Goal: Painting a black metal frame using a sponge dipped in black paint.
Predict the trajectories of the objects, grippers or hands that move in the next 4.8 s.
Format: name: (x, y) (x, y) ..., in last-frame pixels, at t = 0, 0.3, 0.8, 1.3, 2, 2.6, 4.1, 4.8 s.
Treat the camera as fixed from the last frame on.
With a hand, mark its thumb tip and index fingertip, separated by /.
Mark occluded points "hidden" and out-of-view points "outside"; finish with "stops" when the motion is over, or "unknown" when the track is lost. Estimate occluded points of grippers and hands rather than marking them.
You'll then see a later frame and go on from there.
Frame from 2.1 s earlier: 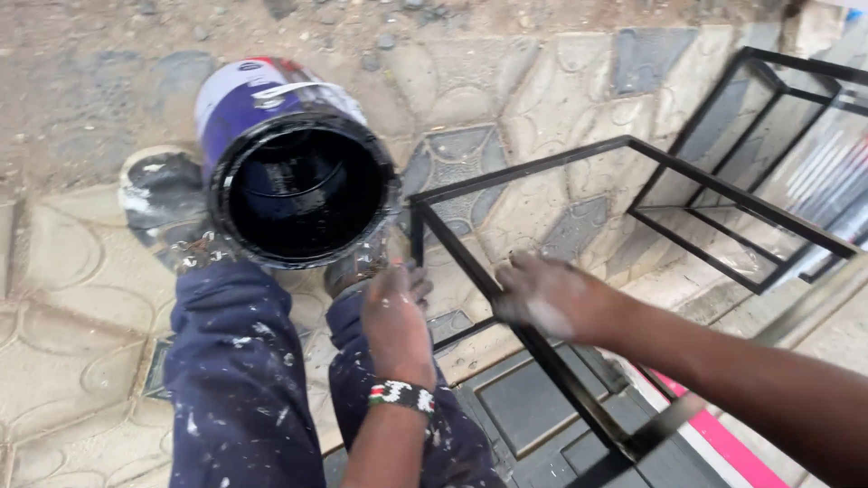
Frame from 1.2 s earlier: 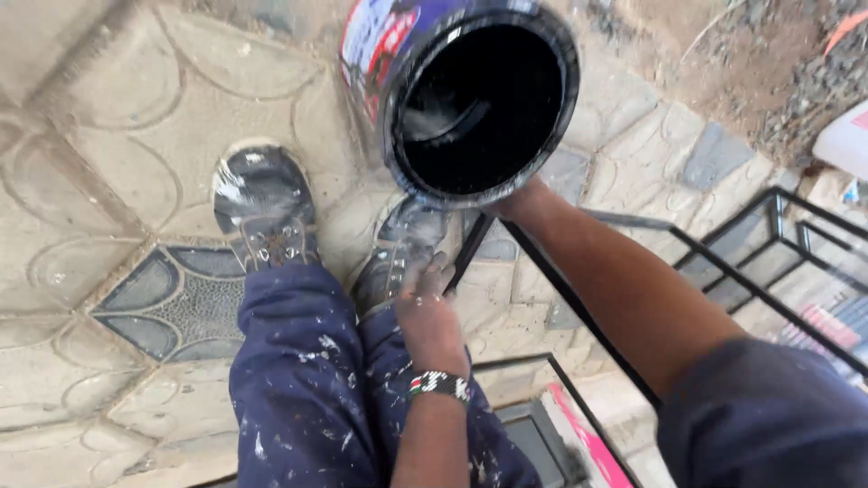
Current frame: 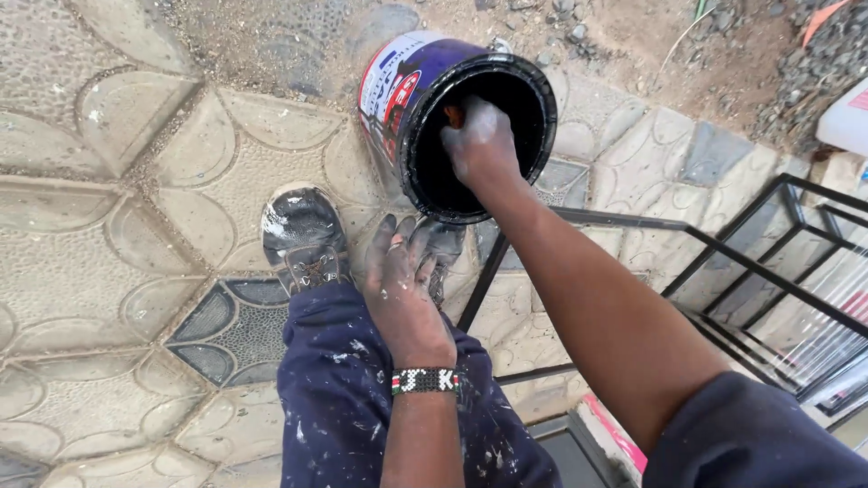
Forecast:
open purple can of black paint: (454, 125) (454, 125) (454, 125) (454, 125) (454, 125) (454, 125) (760, 122) (782, 122)
paint-soaked orange sponge: (454, 117) (462, 136) (445, 176) (432, 176) (446, 170) (465, 188) (714, 157) (795, 77)
left hand: (403, 244)/(388, 216) (396, 231)/(380, 205) (363, 211)/(370, 180) (334, 205)/(358, 178) (274, 132)/(323, 130) (303, 97)/(337, 124) (784, 59)/(753, 60) (838, 0)/outside
right hand: (447, 132)/(462, 126) (463, 128)/(465, 137) (451, 160)/(455, 159) (448, 171)/(432, 157) (460, 150)/(469, 170) (478, 182)/(474, 181) (738, 166)/(700, 177) (783, 94)/(783, 104)

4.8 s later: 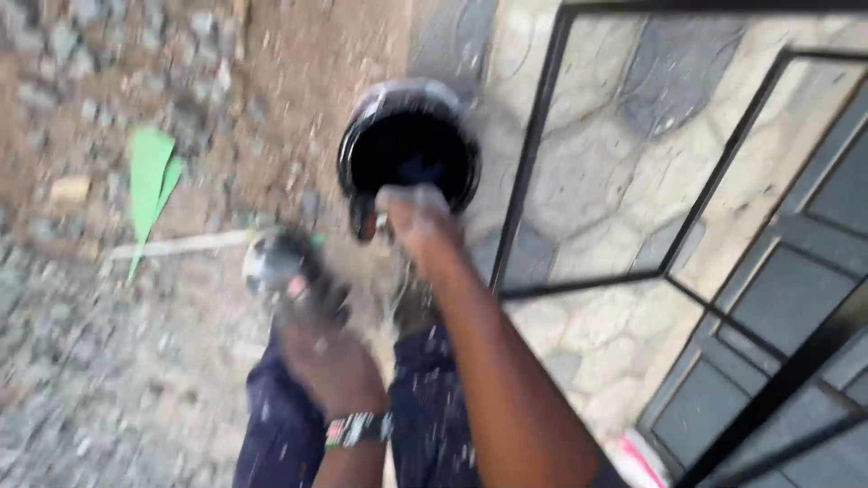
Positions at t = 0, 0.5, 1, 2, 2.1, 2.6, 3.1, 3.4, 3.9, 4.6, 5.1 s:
paint-soaked orange sponge: (366, 217) (384, 224) (392, 216) (498, 294) (496, 293) (547, 173) (501, 297) (520, 234) (578, 41) (531, 224) (551, 21)
left hand: (331, 331)/(297, 289) (322, 294)/(335, 276) (317, 288)/(337, 269) (496, 315)/(505, 333) (495, 313)/(505, 333) (487, 302)/(500, 319) (485, 302)/(495, 310) (509, 245)/(511, 243) (541, 192)/(541, 193) (518, 224)/(525, 223) (494, 251)/(508, 223)
right hand: (382, 202)/(397, 227) (392, 218)/(396, 239) (395, 211)/(395, 221) (502, 291)/(504, 295) (509, 292)/(497, 295) (553, 177)/(552, 172) (503, 294)/(508, 298) (523, 232)/(528, 233) (577, 41)/(588, 34) (529, 223)/(531, 225) (548, 37)/(572, 12)

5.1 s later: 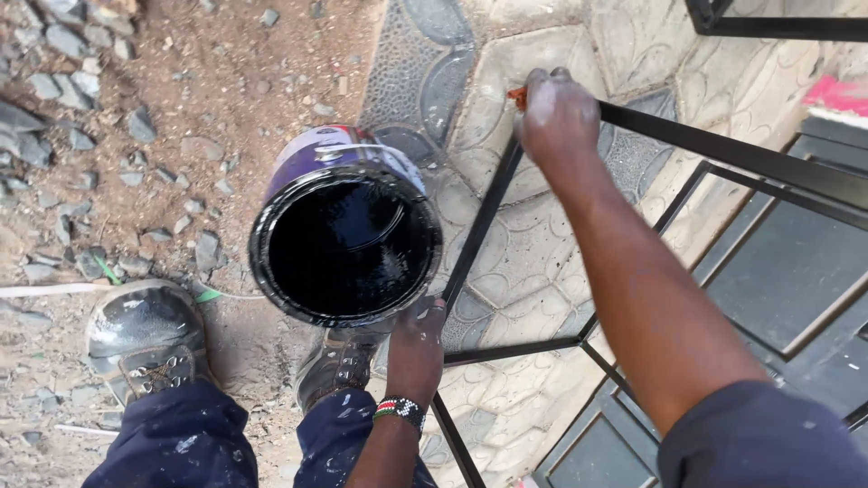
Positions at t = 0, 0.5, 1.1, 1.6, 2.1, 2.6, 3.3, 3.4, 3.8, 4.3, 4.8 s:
paint-soaked orange sponge: (519, 98) hidden hidden hidden (393, 386) (389, 375) (473, 325) (475, 349) (354, 239) (363, 188) (344, 256)
left hand: (425, 331)/(445, 304) (402, 326)/(412, 321) (370, 357)/(381, 349) (375, 368)/(382, 360) (378, 375)/(384, 368) (372, 397)/(374, 389) (370, 384)/(378, 364) (368, 418)/(387, 387) (297, 415)/(318, 373) (276, 411)/(312, 373) (297, 431)/(274, 344)
right hand: (513, 114)/(541, 95) (479, 215)/(468, 236) (410, 335)/(413, 338) (399, 338)/(405, 343) (399, 393)/(399, 391) (387, 374)/(393, 375) (491, 318)/(474, 328) (499, 341)/(467, 333) (347, 251)/(367, 219) (352, 202)/(367, 175) (350, 246)/(357, 245)

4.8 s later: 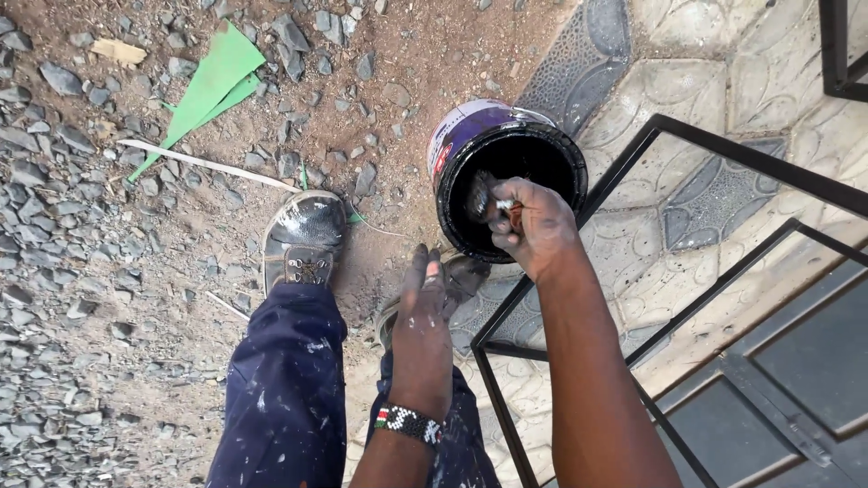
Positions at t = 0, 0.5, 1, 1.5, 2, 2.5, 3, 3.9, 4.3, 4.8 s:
open purple can of black paint: (506, 179) (506, 179) (506, 179) (506, 179) (506, 179) (506, 179) (522, 160) outside outside outside
paint-soaked orange sponge: (488, 201) (484, 214) (479, 202) (487, 205) (477, 214) (530, 221) (549, 187) outside outside outside
left hand: (420, 328)/(427, 251) (437, 272)/(424, 247) (413, 254)/(421, 231) (399, 239)/(419, 225) (394, 232)/(419, 222) (382, 214)/(405, 210) (455, 262)/(439, 235) outside (750, 117)/(730, 107) outside
right hand: (495, 194)/(502, 194) (496, 203)/(506, 200) (465, 199)/(490, 200) (500, 188)/(511, 202) (485, 191)/(491, 203) (551, 220)/(539, 220) (579, 185)/(571, 179) outside outside outside

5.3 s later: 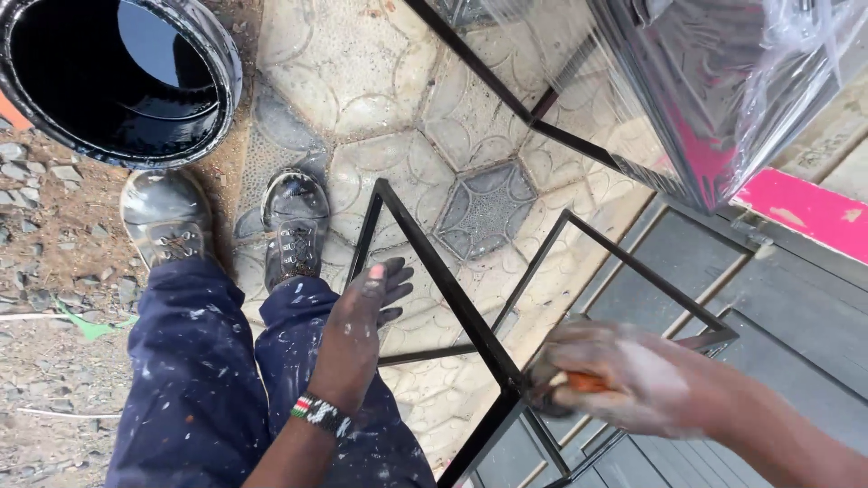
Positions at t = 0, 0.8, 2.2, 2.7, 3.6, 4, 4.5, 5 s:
paint-soaked orange sponge: (556, 385) (397, 182) (411, 261) (510, 424) (406, 319) (406, 288) (395, 242) (386, 202)
left hand: (375, 274)/(404, 262) (366, 242)/(371, 222) (277, 202)/(313, 196) (298, 330)/(337, 305) (314, 328)/(326, 321) (355, 249)/(346, 241) (397, 294)/(367, 270) (340, 276)/(341, 256)
right hand: (551, 394)/(583, 401) (393, 185)/(391, 182) (422, 279)/(432, 259) (542, 449)/(526, 437) (414, 322)/(414, 319) (423, 291)/(422, 288) (451, 268)/(455, 265) (378, 201)/(387, 190)

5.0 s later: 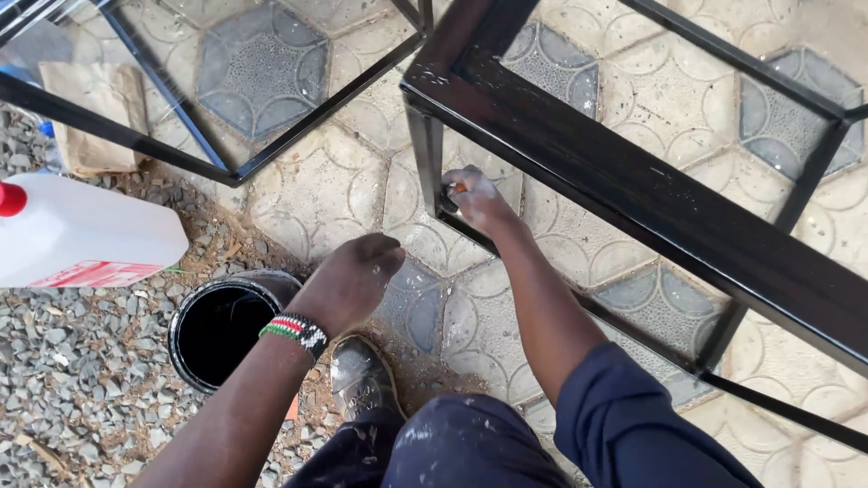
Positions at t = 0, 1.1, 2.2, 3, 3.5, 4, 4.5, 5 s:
paint-soaked orange sponge: (452, 194) (454, 168) (438, 216) (443, 225) (374, 15) (409, 98) (430, 175) (302, 174)
left hand: (393, 253)/(402, 247) (382, 266)/(390, 266) (353, 270)/(367, 271) (340, 197)/(359, 196) (245, 272)/(299, 254) (302, 162)/(348, 161) (340, 201)/(370, 198) (254, 313)/(284, 295)
right hand: (446, 202)/(440, 189) (465, 160)/(464, 150) (447, 210)/(442, 212) (456, 215)/(448, 223) (314, 39)/(408, 44) (405, 97)/(413, 114) (432, 178)/(431, 180) (305, 174)/(309, 167)

